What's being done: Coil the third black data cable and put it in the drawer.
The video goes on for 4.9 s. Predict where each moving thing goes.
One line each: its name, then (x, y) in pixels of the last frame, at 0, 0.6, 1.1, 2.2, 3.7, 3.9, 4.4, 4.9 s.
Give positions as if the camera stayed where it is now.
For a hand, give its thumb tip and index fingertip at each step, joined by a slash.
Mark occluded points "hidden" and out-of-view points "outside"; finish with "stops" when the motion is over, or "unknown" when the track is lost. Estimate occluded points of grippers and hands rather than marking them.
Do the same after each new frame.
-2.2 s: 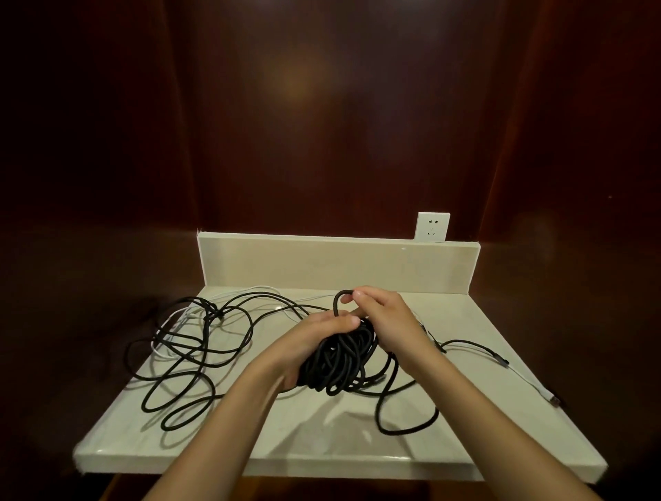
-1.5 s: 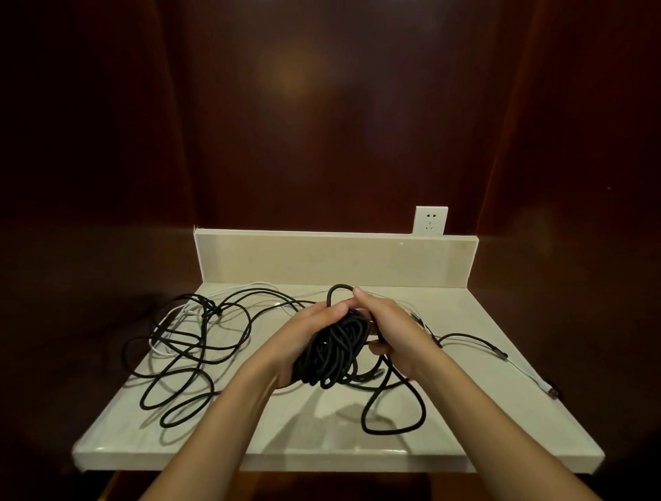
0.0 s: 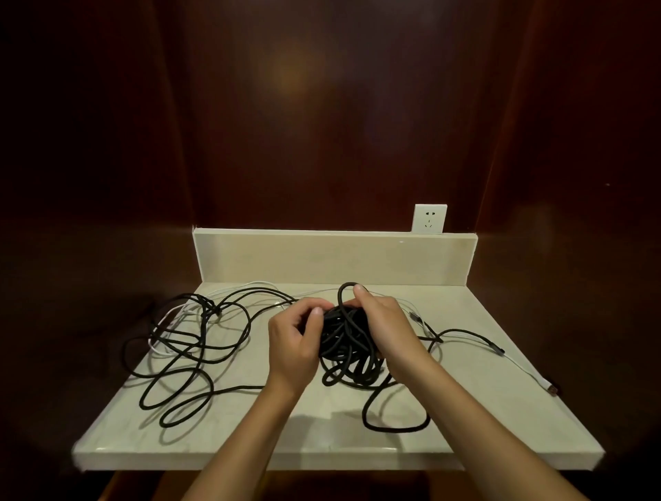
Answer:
thick black braided data cable: (345, 339) (346, 334) (340, 332) (344, 335) (304, 274) (301, 273) (318, 309) (339, 342)
left hand: (316, 303)/(332, 307) (367, 369)/(356, 310) (341, 331)/(345, 309) (349, 344)/(342, 312) (280, 261)/(288, 272) (283, 260)/(288, 269) (310, 284)/(309, 298) (336, 310)/(336, 329)
right hand: (355, 284)/(334, 311) (372, 285)/(348, 307) (339, 296)/(330, 314) (351, 306)/(348, 313) (320, 359)/(312, 358) (318, 381)/(297, 342) (335, 330)/(334, 329) (343, 319)/(364, 312)

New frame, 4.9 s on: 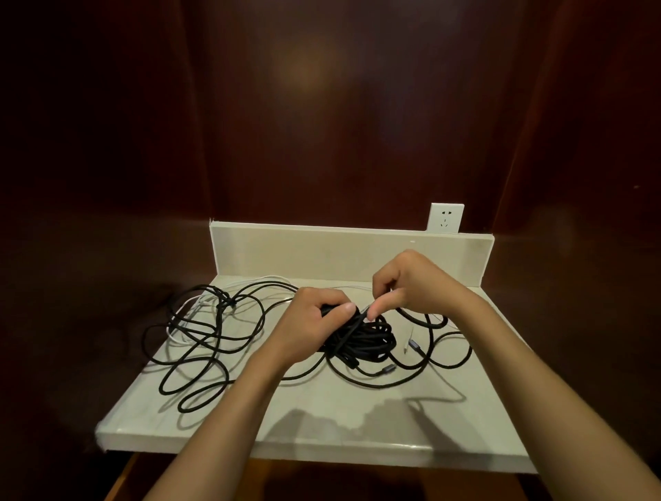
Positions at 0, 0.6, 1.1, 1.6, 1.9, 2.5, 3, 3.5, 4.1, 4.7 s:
thick black braided data cable: (356, 337) (350, 350) (341, 344) (343, 349) (356, 344) (325, 289) (307, 263) (324, 264) (329, 270) (346, 294)
left hand: (354, 305)/(354, 324) (350, 330)/(341, 335) (344, 320)/(333, 332) (341, 324)/(329, 338) (348, 321)/(353, 325) (310, 264)/(321, 287) (286, 260)/(291, 272) (302, 248)/(304, 278) (316, 256)/(314, 268) (341, 261)/(324, 291)
right hand: (361, 314)/(382, 308) (382, 264)/(362, 317) (411, 240)/(360, 283) (384, 261)/(393, 239) (384, 262)/(377, 256) (362, 301)/(343, 300) (359, 305)/(350, 317) (350, 307)/(331, 306) (327, 309)/(355, 333) (354, 272)/(349, 271)

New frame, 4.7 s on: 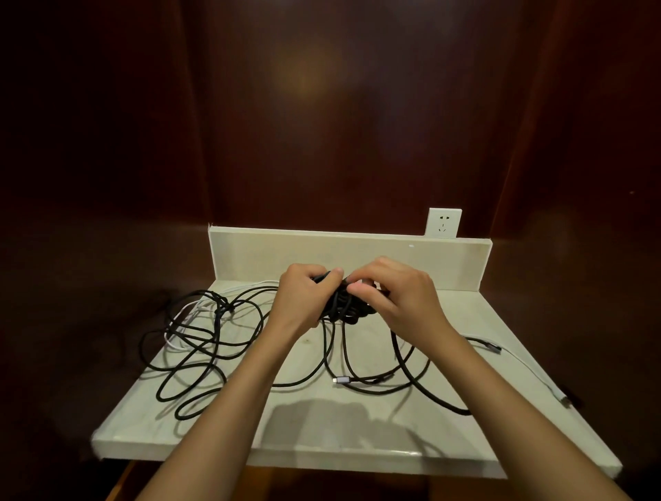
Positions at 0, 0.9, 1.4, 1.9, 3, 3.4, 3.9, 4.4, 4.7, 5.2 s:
thick black braided data cable: (344, 300) (349, 300) (334, 307) (345, 319) (358, 332) (356, 326) (359, 324) (310, 263) (304, 257) (344, 307)
left hand: (339, 266)/(322, 296) (358, 312)/(348, 301) (335, 314)/(329, 308) (343, 321)/(335, 319) (351, 324)/(340, 329) (349, 321)/(340, 326) (363, 315)/(353, 320) (297, 258)/(307, 266) (298, 252)/(294, 264) (346, 290)/(332, 304)
right hand: (353, 277)/(347, 276) (354, 272)/(357, 284) (379, 298)/(362, 300) (380, 265)/(387, 278) (358, 290)/(352, 291) (369, 287)/(368, 300) (361, 287)/(359, 298) (360, 287)/(347, 291) (346, 323)/(330, 318) (355, 287)/(358, 295)

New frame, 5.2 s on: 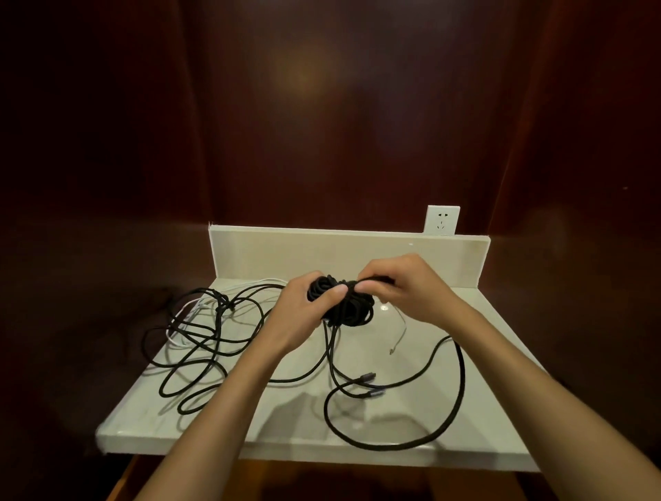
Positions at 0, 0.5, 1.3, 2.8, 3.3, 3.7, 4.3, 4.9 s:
thick black braided data cable: (344, 302) (359, 324) (312, 265) (366, 311) (339, 280) (338, 277) (323, 279) (353, 331)
left hand: (345, 285)/(331, 299) (349, 302)/(349, 318) (290, 252)/(303, 257) (350, 281)/(359, 303) (318, 264)/(348, 273) (309, 263)/(336, 278) (311, 258)/(315, 281) (352, 295)/(344, 323)
right hand: (354, 282)/(357, 290) (368, 288)/(362, 292) (346, 322)/(355, 341) (367, 274)/(362, 271) (338, 305)/(336, 271) (337, 290)/(338, 311) (341, 320)/(350, 338) (359, 311)/(391, 302)

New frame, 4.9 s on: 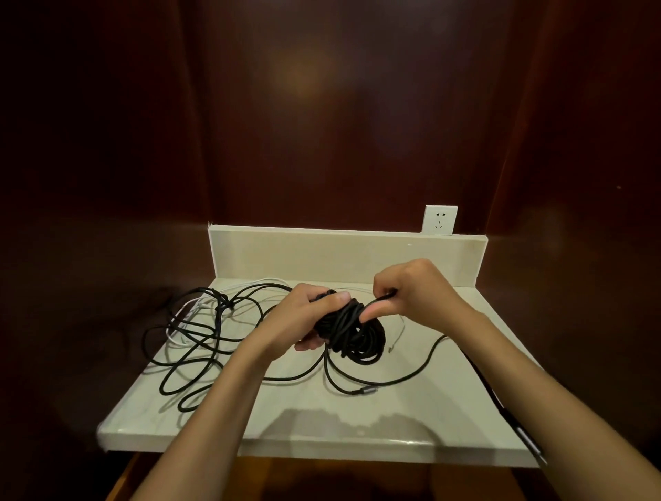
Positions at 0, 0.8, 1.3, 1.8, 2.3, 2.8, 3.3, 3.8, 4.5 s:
thick black braided data cable: (351, 329) (360, 334) (361, 328) (347, 370) (344, 382) (345, 376) (351, 391) (338, 415) (344, 394)
left hand: (350, 293)/(342, 321) (351, 323)/(358, 321) (347, 312)/(356, 277) (347, 330)/(352, 350) (330, 332)/(360, 338) (317, 333)/(346, 329) (346, 359)/(351, 356) (340, 382)/(352, 383) (334, 373)/(343, 359)
right hand: (357, 308)/(388, 299) (365, 318)/(372, 313) (362, 314)/(374, 341) (330, 378)/(349, 366) (367, 380)/(365, 379) (359, 353)/(343, 382) (343, 397)/(352, 379) (366, 407)/(359, 407) (357, 379)/(340, 387)

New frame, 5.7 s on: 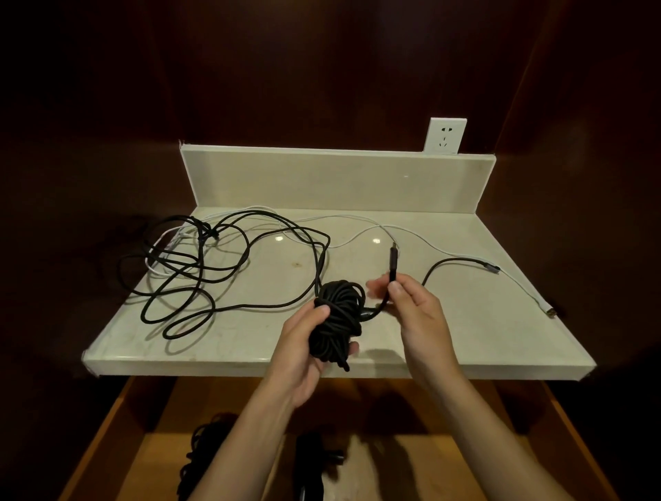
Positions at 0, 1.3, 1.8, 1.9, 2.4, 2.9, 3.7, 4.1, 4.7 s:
thick black braided data cable: (337, 322) (333, 304) (329, 308) (328, 308) (329, 309) (330, 312) (336, 318) (336, 322) (340, 322)
left hand: (331, 310)/(344, 299) (327, 295)/(322, 269) (330, 298)/(319, 269) (326, 302)/(319, 270) (322, 301)/(323, 271) (325, 303)/(327, 274) (335, 307)/(333, 281) (331, 302)/(330, 285) (343, 309)/(329, 284)
right hand: (392, 285)/(374, 284) (362, 289)/(366, 319) (355, 308)/(350, 281) (354, 311)/(346, 288) (352, 311)/(354, 297) (355, 300)/(360, 300) (361, 297)/(361, 296) (360, 294)/(352, 291) (361, 287)/(366, 289)

